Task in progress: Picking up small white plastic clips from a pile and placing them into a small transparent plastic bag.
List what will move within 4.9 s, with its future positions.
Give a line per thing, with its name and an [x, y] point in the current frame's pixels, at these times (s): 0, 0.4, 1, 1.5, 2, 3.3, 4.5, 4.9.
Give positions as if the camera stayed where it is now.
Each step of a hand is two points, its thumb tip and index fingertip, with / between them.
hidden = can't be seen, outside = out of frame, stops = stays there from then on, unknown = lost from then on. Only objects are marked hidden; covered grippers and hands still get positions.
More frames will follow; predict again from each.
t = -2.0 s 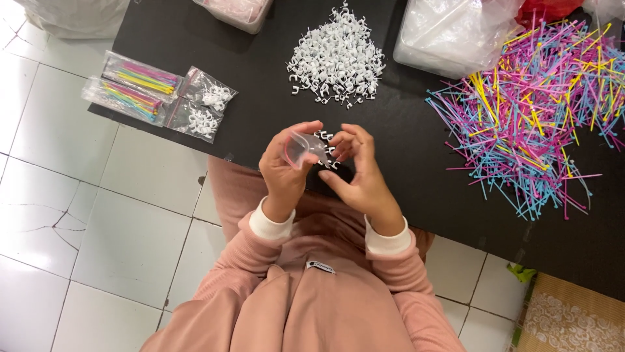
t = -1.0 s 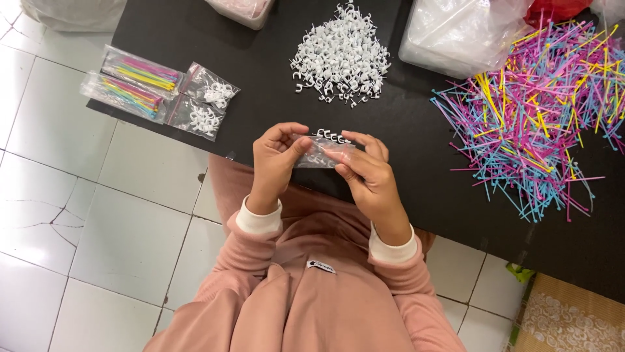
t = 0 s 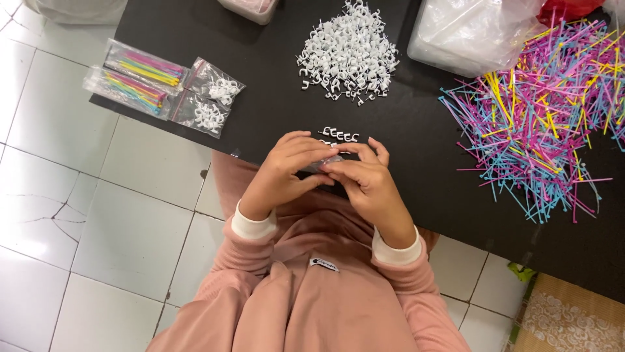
small clear zip bag: [325, 162] [314, 157] [315, 138] [318, 145] [322, 150] [319, 153] stops
white cable clip: [354, 138] [354, 138] [354, 138] [361, 143] [333, 146] hidden hidden hidden
white cable clip: [347, 137] [347, 137] [347, 137] [347, 137] hidden hidden [375, 153] [405, 191]
left hand: [334, 179]/[334, 153] [332, 163]/[330, 143] [330, 148]/[318, 124] [332, 154]/[322, 129] [334, 162]/[325, 135] [332, 167]/[324, 139] stops
right hand: [329, 172]/[324, 168] [321, 157]/[320, 153] [367, 138]/[365, 133] [361, 148]/[363, 140] [339, 149]/[338, 143] [334, 154]/[332, 144] [370, 151]/[377, 149] [400, 188]/[399, 186]

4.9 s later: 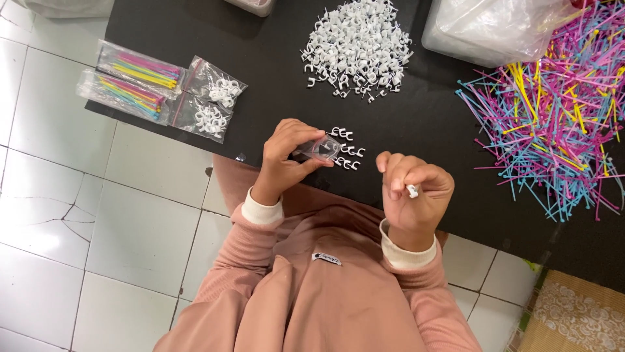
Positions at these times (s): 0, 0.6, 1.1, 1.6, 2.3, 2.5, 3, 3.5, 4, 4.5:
white cable clip: [412, 191] [376, 169] [327, 152] hidden hidden hidden hidden hidden hidden hidden
white cable clip: [350, 136] [350, 136] [350, 136] [350, 136] [369, 155] [393, 174] [383, 182] [333, 156] hidden hidden
right hand: [407, 186]/[405, 183] [375, 171]/[380, 165] [329, 155]/[331, 157] [348, 137]/[349, 127] [365, 155]/[370, 149] [389, 169]/[386, 165] [382, 181]/[385, 174] [336, 156]/[336, 157] [349, 132]/[349, 127] [343, 138]/[343, 132]

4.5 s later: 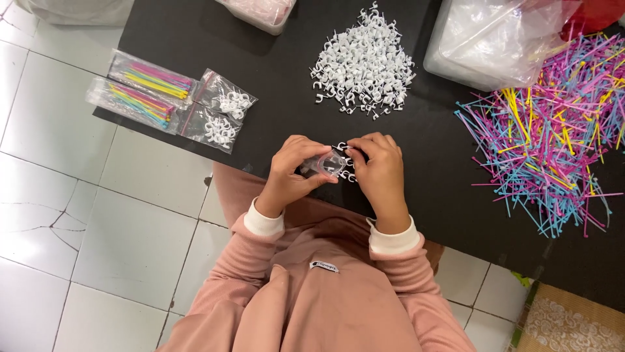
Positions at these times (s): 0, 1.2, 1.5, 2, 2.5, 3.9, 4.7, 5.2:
white cable clip: [349, 149] [394, 182] [394, 188] [341, 168] hidden hidden hidden hidden
white cable clip: [341, 146] [341, 146] [341, 146] [341, 146] [342, 145] [386, 185] [344, 175] hidden
right hand: [347, 150]/[348, 144] [390, 185]/[397, 180] [397, 187]/[395, 182] [345, 164]/[344, 162] [342, 148]/[342, 140] [382, 184]/[388, 179] [345, 174]/[344, 171] [373, 156]/[367, 152]

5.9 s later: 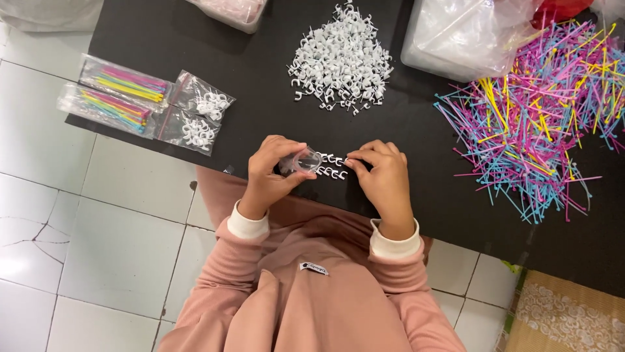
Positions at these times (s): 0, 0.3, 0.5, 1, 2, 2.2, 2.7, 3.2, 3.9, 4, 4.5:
white cable clip: [347, 162] [355, 158] [381, 153] [416, 193] [322, 163] hidden hidden hidden hidden hidden hidden
white cable clip: [339, 161] [339, 161] [339, 161] [339, 161] hidden hidden [342, 161] [359, 164] [365, 204] [352, 195] hidden
left hand: [317, 173]/[305, 145] [318, 172]/[305, 145] [317, 172]/[305, 146] [319, 174]/[304, 147] [322, 179]/[310, 151] [322, 178]/[310, 151] [322, 179]/[310, 151] [323, 179]/[312, 150] [323, 178]/[312, 150] [324, 182]/[313, 154] [323, 186]/[315, 156]
right hand: [347, 161]/[348, 158] [354, 157]/[358, 155] [380, 153]/[384, 152] [410, 190]/[412, 188] [327, 161]/[323, 162] [325, 159]/[322, 160] [339, 164]/[340, 155] [354, 164]/[363, 162] [361, 198]/[357, 200] [355, 193]/[354, 191] [324, 169]/[323, 169]

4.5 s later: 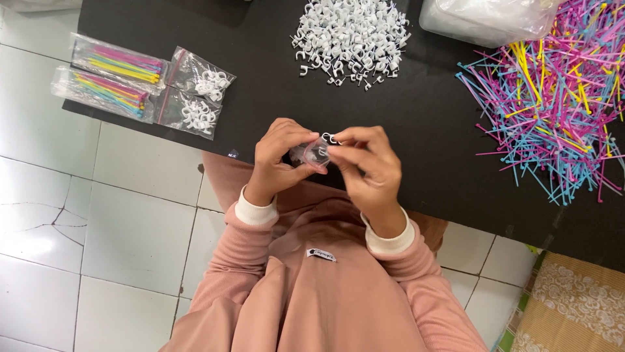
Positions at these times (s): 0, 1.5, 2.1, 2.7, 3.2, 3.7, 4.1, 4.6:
white cable clip: hidden [365, 155] [326, 154] hidden hidden hidden hidden hidden
white cable clip: [334, 139] [334, 139] [334, 139] [334, 136] [348, 136] [382, 171] [400, 186] [323, 152]
right hand: [328, 150]/[327, 150] [360, 151]/[358, 155] [330, 150]/[325, 143] [333, 141]/[333, 131] [345, 136]/[348, 132] [378, 163]/[370, 169] [397, 180]/[388, 188] [327, 150]/[325, 151]

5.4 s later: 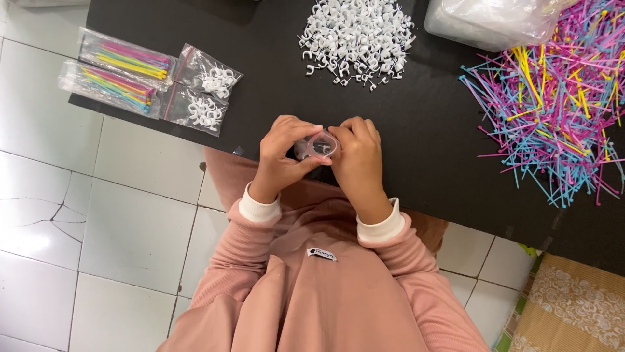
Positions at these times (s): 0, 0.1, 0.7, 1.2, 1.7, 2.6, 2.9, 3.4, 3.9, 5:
white cable clip: [348, 157] [351, 160] [365, 179] [353, 176] hidden hidden hidden hidden hidden hidden
white cable clip: [357, 157] [357, 157] [357, 157] [357, 157] [357, 157] [375, 145] [391, 168] [395, 174] hidden hidden
white cable clip: [350, 155] [350, 155] [350, 155] [350, 155] [350, 155] [350, 155] [350, 155] [350, 155] hidden [374, 148]
right hand: [329, 135]/[329, 130] [331, 138]/[331, 133] [358, 183]/[369, 177] [349, 181]/[358, 171] [361, 134]/[359, 128] [370, 146]/[373, 139] [388, 164]/[388, 156] [395, 172]/[389, 165] [330, 160]/[335, 146] [378, 143]/[373, 144]

